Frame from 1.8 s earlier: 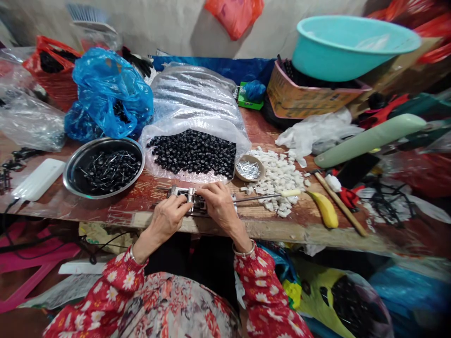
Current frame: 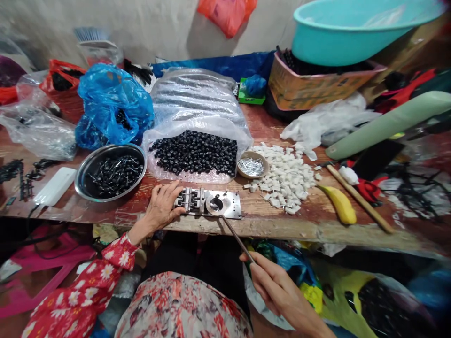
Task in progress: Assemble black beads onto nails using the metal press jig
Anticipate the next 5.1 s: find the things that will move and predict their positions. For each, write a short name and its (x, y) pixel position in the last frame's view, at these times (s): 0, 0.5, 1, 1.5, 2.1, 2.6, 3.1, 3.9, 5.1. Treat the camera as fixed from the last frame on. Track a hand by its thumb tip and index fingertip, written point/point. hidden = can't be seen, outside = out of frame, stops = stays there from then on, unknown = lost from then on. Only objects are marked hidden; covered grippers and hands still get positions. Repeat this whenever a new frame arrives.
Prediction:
metal press lever with cream handle: (239, 241) (232, 246) (245, 239) (240, 241) (236, 243) (231, 244) (221, 244) (244, 240) (269, 197)
left hand: (185, 211)/(183, 188) (185, 209)/(183, 189) (178, 194)/(183, 192) (179, 195)/(183, 195) (183, 207)/(185, 189) (188, 212)/(185, 187) (188, 213)/(185, 187) (181, 206)/(187, 201) (132, 171)/(133, 170)
right hand: (248, 262)/(238, 260) (238, 265)/(232, 266) (257, 257)/(250, 262) (250, 263)/(242, 266) (245, 265)/(239, 271) (236, 265)/(232, 271) (220, 267)/(215, 273) (257, 258)/(252, 254) (250, 203)/(246, 197)

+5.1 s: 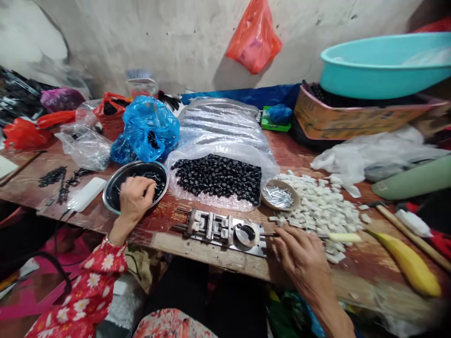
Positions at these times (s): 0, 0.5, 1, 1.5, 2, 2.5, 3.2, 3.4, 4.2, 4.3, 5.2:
left hand: (155, 187)/(156, 186) (196, 194)/(198, 192) (194, 204)/(196, 202) (201, 225)/(202, 223) (200, 227)/(201, 225) (198, 227)/(202, 226) (201, 193)/(202, 191) (201, 192)/(202, 192) (201, 213)/(206, 213) stops
right hand: (278, 240)/(273, 231) (228, 197)/(225, 196) (223, 194)/(221, 195) (221, 228)/(222, 229) (222, 230)/(221, 234) (223, 229)/(220, 236) (222, 198)/(219, 199) (224, 199)/(220, 200) (227, 221)/(221, 223) (224, 222)/(220, 224) (225, 219)/(222, 220)

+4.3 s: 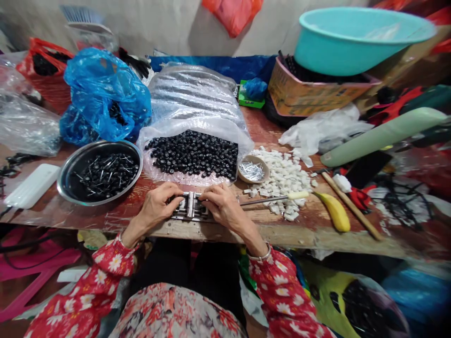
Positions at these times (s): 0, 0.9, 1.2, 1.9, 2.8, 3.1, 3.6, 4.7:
left hand: (181, 196)/(185, 195) (180, 195)/(182, 194) (168, 173)/(171, 173) (172, 172)/(172, 171) (172, 170)/(171, 168) (183, 176)/(184, 171) (192, 199)/(194, 202) (183, 207)/(185, 206)
right hand: (203, 199)/(199, 202) (204, 197)/(201, 198) (209, 177)/(205, 176) (212, 177)/(208, 177) (252, 163)/(248, 166) (237, 176)/(235, 180) (206, 201)/(199, 206) (211, 192)/(207, 192)

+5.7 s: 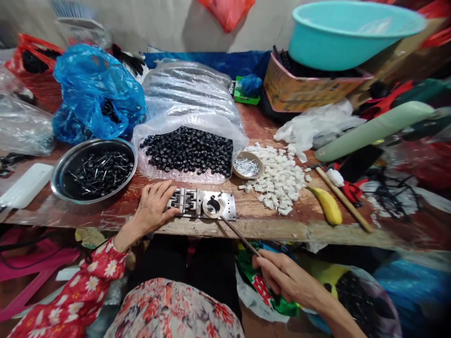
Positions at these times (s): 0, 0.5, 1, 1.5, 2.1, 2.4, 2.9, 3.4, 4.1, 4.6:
metal press lever with cream handle: (243, 239) (228, 243) (215, 244) (219, 244) (265, 203) (261, 194) stops
left hand: (179, 209)/(176, 188) (180, 212)/(177, 188) (181, 213)/(178, 188) (174, 205)/(178, 191) (179, 204)/(181, 204) (150, 182)/(149, 179) (128, 172)/(126, 170) (165, 172)/(166, 171) (172, 204)/(177, 200) (176, 204)/(176, 203)
right hand: (254, 255)/(261, 275) (238, 268)/(233, 280) (214, 272)/(207, 281) (222, 271)/(215, 272) (254, 204)/(245, 198) (220, 189)/(216, 188) (200, 171)/(199, 174) (203, 171)/(203, 174) (197, 202)/(196, 207) (195, 205)/(196, 208)

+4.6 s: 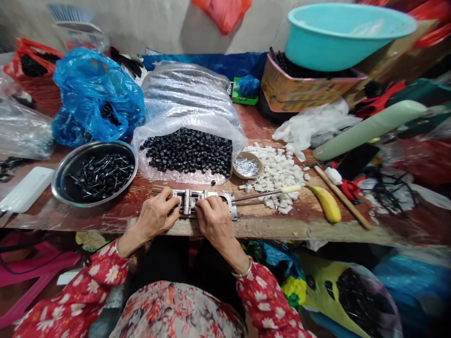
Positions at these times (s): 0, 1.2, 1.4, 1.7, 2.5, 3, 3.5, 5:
left hand: (178, 206)/(178, 204) (174, 203)/(176, 200) (176, 184)/(177, 184) (186, 171)/(184, 171) (176, 192)/(177, 190) (176, 196)/(177, 196) (177, 195)/(175, 199) (176, 187)/(174, 190)
right hand: (197, 206)/(198, 209) (201, 206)/(199, 207) (218, 184)/(214, 184) (214, 181)/(211, 183) (212, 195)/(208, 192) (198, 194)/(200, 198) (194, 195)/(197, 197) (246, 166)/(242, 170)

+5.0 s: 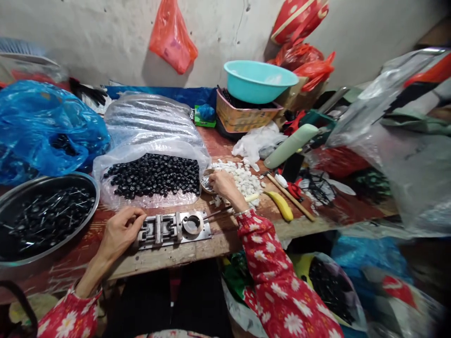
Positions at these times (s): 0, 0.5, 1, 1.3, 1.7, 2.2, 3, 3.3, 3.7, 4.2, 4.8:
metal press lever with cream handle: (228, 208) (228, 208) (228, 208) (228, 208) (228, 208) (227, 210) (219, 262) (215, 264) (201, 276) (207, 268) (218, 261)
left hand: (144, 218)/(144, 221) (144, 216)/(145, 215) (165, 222)/(171, 220) (147, 228)/(150, 230) (151, 237)/(153, 237) (151, 236)/(153, 236) (152, 244)/(150, 219) (154, 244)/(151, 219) (155, 253)/(150, 218) (145, 240)/(150, 230) (146, 240)/(148, 236)
right hand: (213, 184)/(211, 188) (211, 181)/(210, 183) (173, 221)/(172, 225) (170, 216)/(166, 219) (159, 220)/(157, 224) (202, 206)/(201, 205) (229, 291)/(219, 280) (226, 292)/(217, 290) (206, 310)/(199, 304) (216, 301)/(209, 300) (231, 281)/(224, 281)

